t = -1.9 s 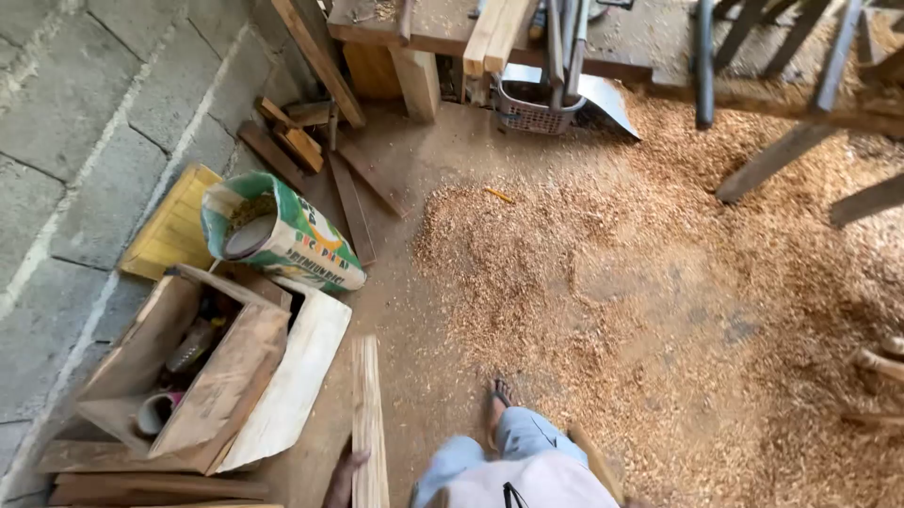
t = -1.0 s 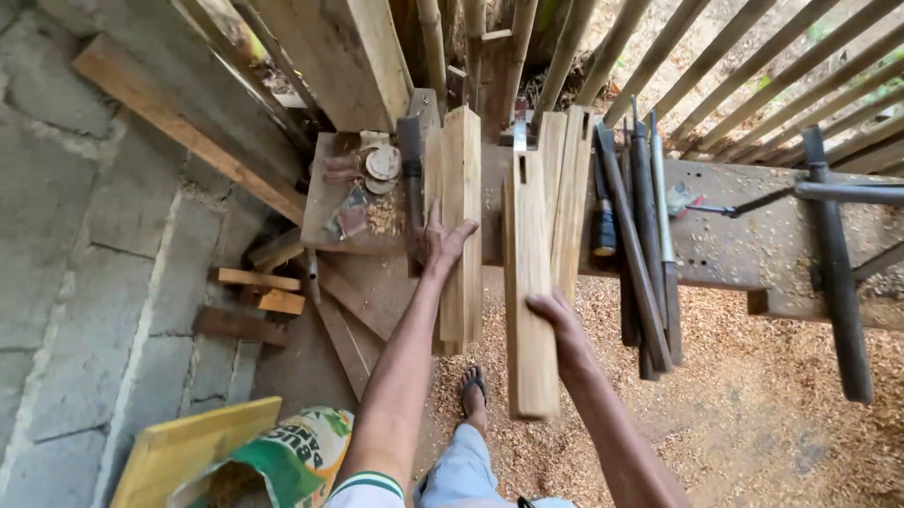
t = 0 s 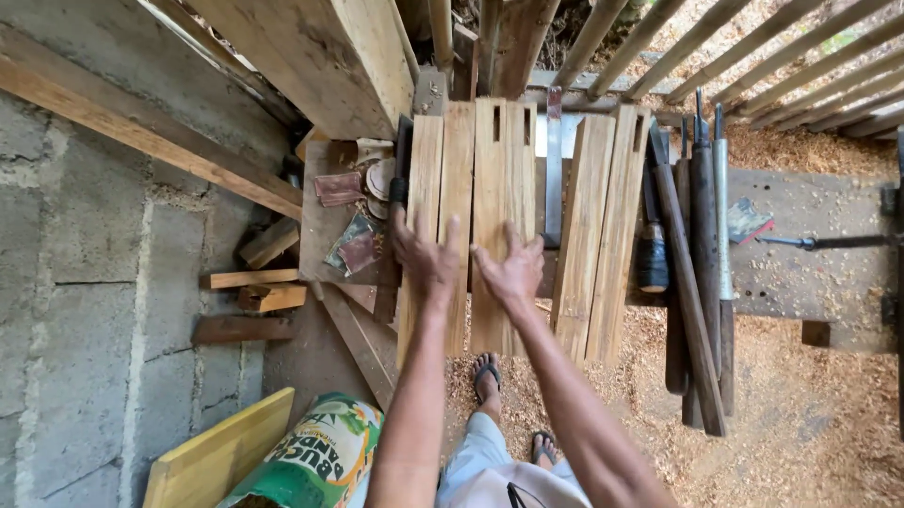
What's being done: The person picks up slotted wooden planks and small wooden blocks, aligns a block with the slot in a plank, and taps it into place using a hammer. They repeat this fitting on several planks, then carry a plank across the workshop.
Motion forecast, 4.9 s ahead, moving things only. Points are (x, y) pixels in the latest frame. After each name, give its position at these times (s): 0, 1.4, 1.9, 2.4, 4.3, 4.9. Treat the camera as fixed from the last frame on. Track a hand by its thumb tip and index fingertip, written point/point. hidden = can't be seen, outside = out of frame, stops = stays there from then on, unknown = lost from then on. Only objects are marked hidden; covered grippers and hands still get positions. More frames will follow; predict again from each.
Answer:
plain wooden plank: (421, 226) hidden (425, 250) stops
plain wooden plank: (456, 219) hidden (458, 239) stops
yellow pencil: hidden (520, 307) (523, 423) outside hidden (721, 439)
right hand: (476, 249)/(516, 215) (527, 312)/(529, 306) (514, 415)/(510, 415) outside unknown

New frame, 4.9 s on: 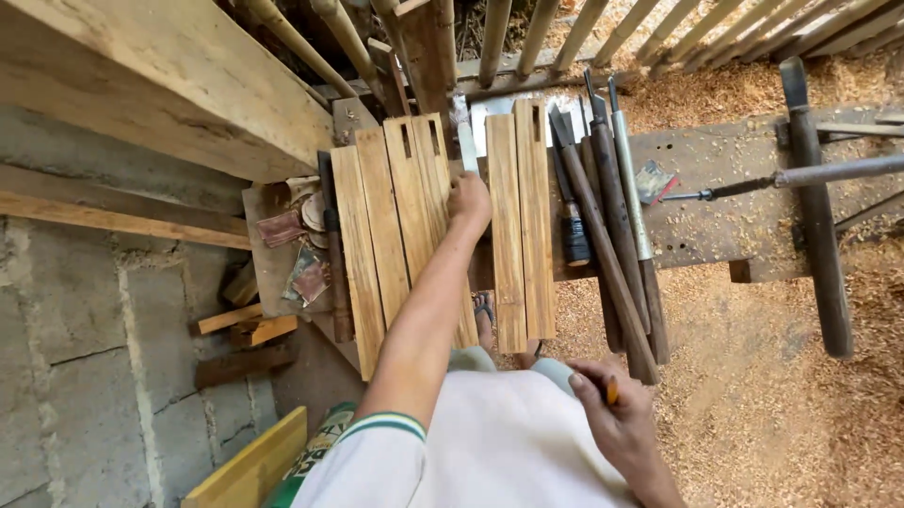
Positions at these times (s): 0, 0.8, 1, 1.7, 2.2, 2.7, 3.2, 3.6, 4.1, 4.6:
slotted wooden plank: (438, 198) (438, 198) (438, 198) (448, 213) (442, 220) (445, 228) (450, 230) (459, 258) (438, 326) (472, 250)
yellow pencil: (612, 391) (581, 288) (572, 317) (618, 314) (535, 164) (421, 115) (455, 92) (551, 228) (665, 323) (659, 399)
metal try square: (466, 144) (506, 217) (510, 257) (649, 243) (626, 161) (462, 82) (519, 59) (605, 192) (616, 213) (528, 271)
left hand: (472, 182)/(464, 175) (510, 255)/(508, 260) (525, 299)/(524, 299) (484, 314)/(451, 282) (487, 365)/(467, 345) (461, 338)/(464, 332) (467, 340)/(468, 341) (473, 375)/(471, 372) (469, 398)/(399, 378) (505, 323)/(518, 305)
right hand: (575, 380)/(570, 364) (559, 304)/(549, 284) (542, 329)/(533, 315) (599, 332)/(598, 323) (503, 161)/(500, 149) (410, 108)/(412, 110) (444, 94)/(447, 102) (530, 229)/(524, 228) (628, 317)/(625, 281) (611, 388)/(605, 339)

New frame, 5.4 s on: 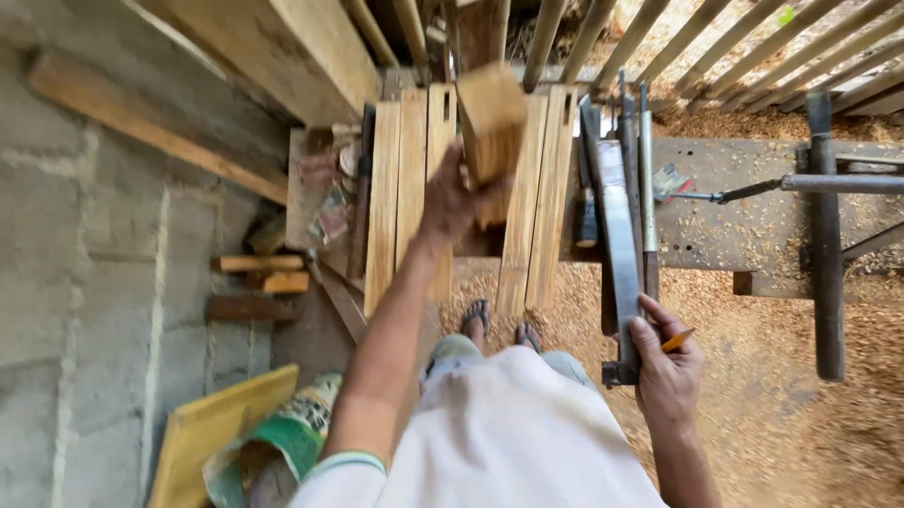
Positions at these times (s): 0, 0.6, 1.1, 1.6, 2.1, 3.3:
slotted wooden plank: (492, 134) (498, 188) (513, 246) (495, 278) (494, 176) (477, 185)
yellow pencil: (677, 340) (675, 336) (683, 334) (702, 326) (724, 352) hidden
metal try square: (620, 261) (599, 271) (605, 276) (626, 261) (682, 293) (405, 233)
left hand: (511, 186)/(478, 141) (511, 229)/(478, 168) (492, 265)/(483, 218) (503, 278)/(481, 237) (487, 235)/(495, 204) (395, 278)/(395, 263)
right hand: (636, 323)/(638, 298) (629, 327)/(626, 300) (638, 327)/(633, 302) (658, 316)/(656, 289) (697, 337)/(697, 315) (405, 258)/(406, 253)

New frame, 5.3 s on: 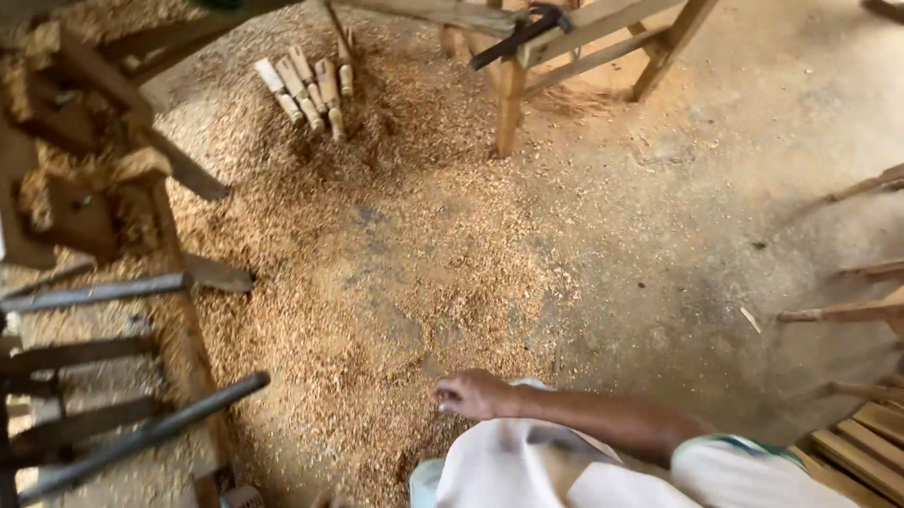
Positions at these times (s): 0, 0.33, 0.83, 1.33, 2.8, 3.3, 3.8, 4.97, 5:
black claw hammer: (523, 34) (523, 34) (523, 34) (544, 37) hidden (542, 156) (315, 367) outside outside
left hand: (363, 483)/(355, 472) (428, 308)/(420, 297) (436, 202)/(434, 197) (482, 141)/(481, 137) (569, 109)/(569, 117) (399, 452)/(397, 451) outside outside outside
right hand: (442, 411)/(436, 400) (484, 282)/(479, 285) (483, 181)/(482, 193) (498, 105)/(496, 114) unknown

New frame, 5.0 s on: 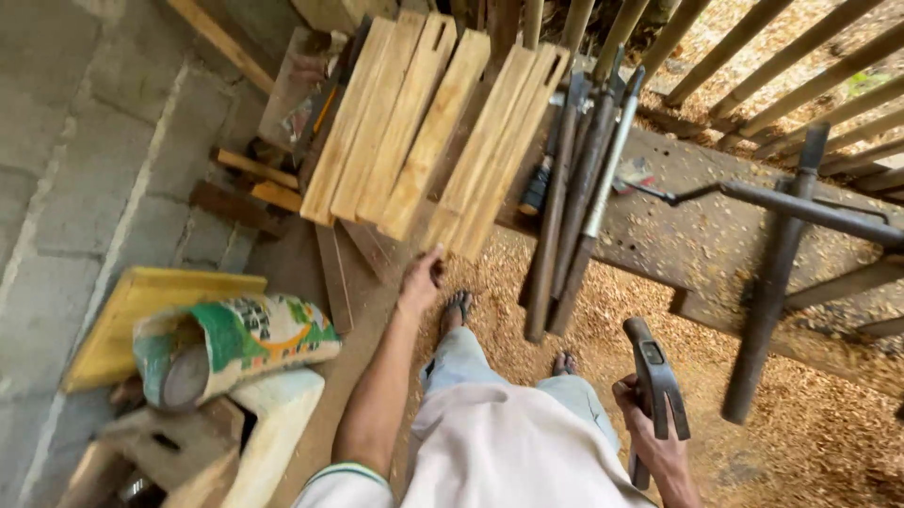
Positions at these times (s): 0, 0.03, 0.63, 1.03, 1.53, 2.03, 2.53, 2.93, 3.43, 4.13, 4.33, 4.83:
slotted wooden plank: (435, 135) (435, 135) (435, 135) (435, 135) (435, 135) (435, 135) (381, 156) (383, 133) (406, 71) (388, 63) stops
slotted wooden plank: (479, 150) (477, 152) (300, 75) (320, 64) (372, 160) (373, 125) stops
black claw hammer: (653, 395) (641, 392) (499, 283) (512, 287) (519, 295) (515, 292) (454, 262) (439, 138) (445, 92) (442, 91) (437, 89) (441, 97)
left hand: (438, 249)/(436, 256) (441, 250)/(437, 257) (409, 194)/(367, 141) (441, 172)/(395, 112) (406, 318)/(395, 310) (393, 231)/(408, 244) (357, 222)/(356, 209) (337, 178)/(350, 139) (291, 40)/outside (345, 30)/(356, 5) stops
right hand: (622, 395)/(623, 382) (613, 390)/(613, 377) (466, 287)/(472, 284) (484, 286)/(491, 276) (490, 294)/(501, 288) (487, 303)/(497, 295) (411, 284)/(439, 235) (389, 173)/(407, 127) (400, 96)/(432, 72) (397, 96)/(423, 81) stops

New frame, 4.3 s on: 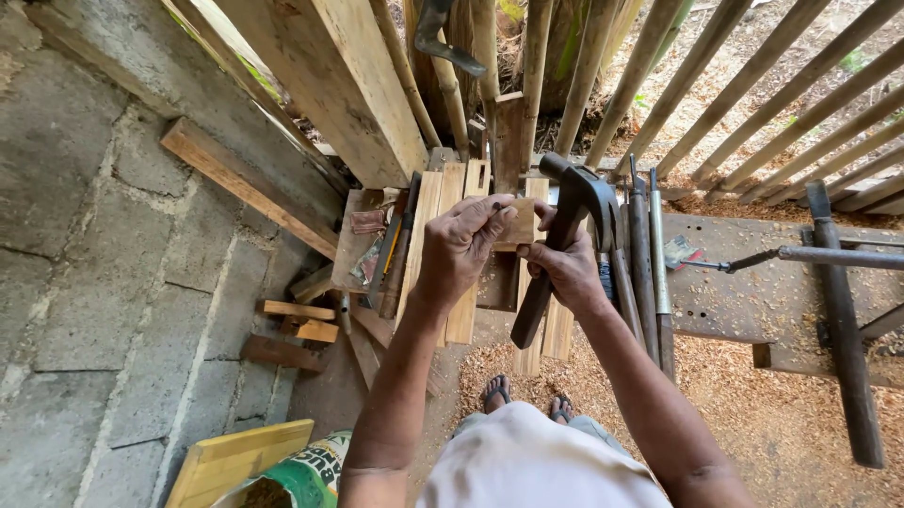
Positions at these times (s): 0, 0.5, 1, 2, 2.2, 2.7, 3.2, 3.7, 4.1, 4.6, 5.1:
slotted wooden plank: (466, 282) (466, 282) (466, 282) (466, 282) (466, 282) (466, 282) (466, 282) (457, 245) (413, 294) (454, 305) (446, 296)
slotted wooden plank: (516, 223) (517, 225) (513, 225) (516, 220) (512, 229) (500, 230) (446, 313) (473, 236) stops
black claw hammer: (562, 233) (564, 237) (593, 219) (638, 145) (564, 189) (550, 231) (493, 423) (544, 371) (527, 362) (524, 296) (510, 284)
left hand: (512, 216)/(515, 197) (508, 217)/(510, 197) (514, 208)/(520, 188) (518, 209)/(523, 187) (515, 206)/(520, 186) (489, 211)/(492, 196) (383, 394)/(389, 388) (467, 335)/(473, 339) (426, 399)/(407, 396) (430, 326)/(426, 294) (429, 293)/(428, 263)
right hand: (527, 247)/(541, 227) (525, 250)/(542, 229) (559, 244)/(567, 210) (623, 206)/(604, 171) (578, 229)/(551, 189) (502, 261)/(514, 223) (482, 417)/(443, 407) (521, 364)/(506, 353) (521, 373)/(522, 362) (477, 326)/(480, 273) (464, 316)/(466, 261)

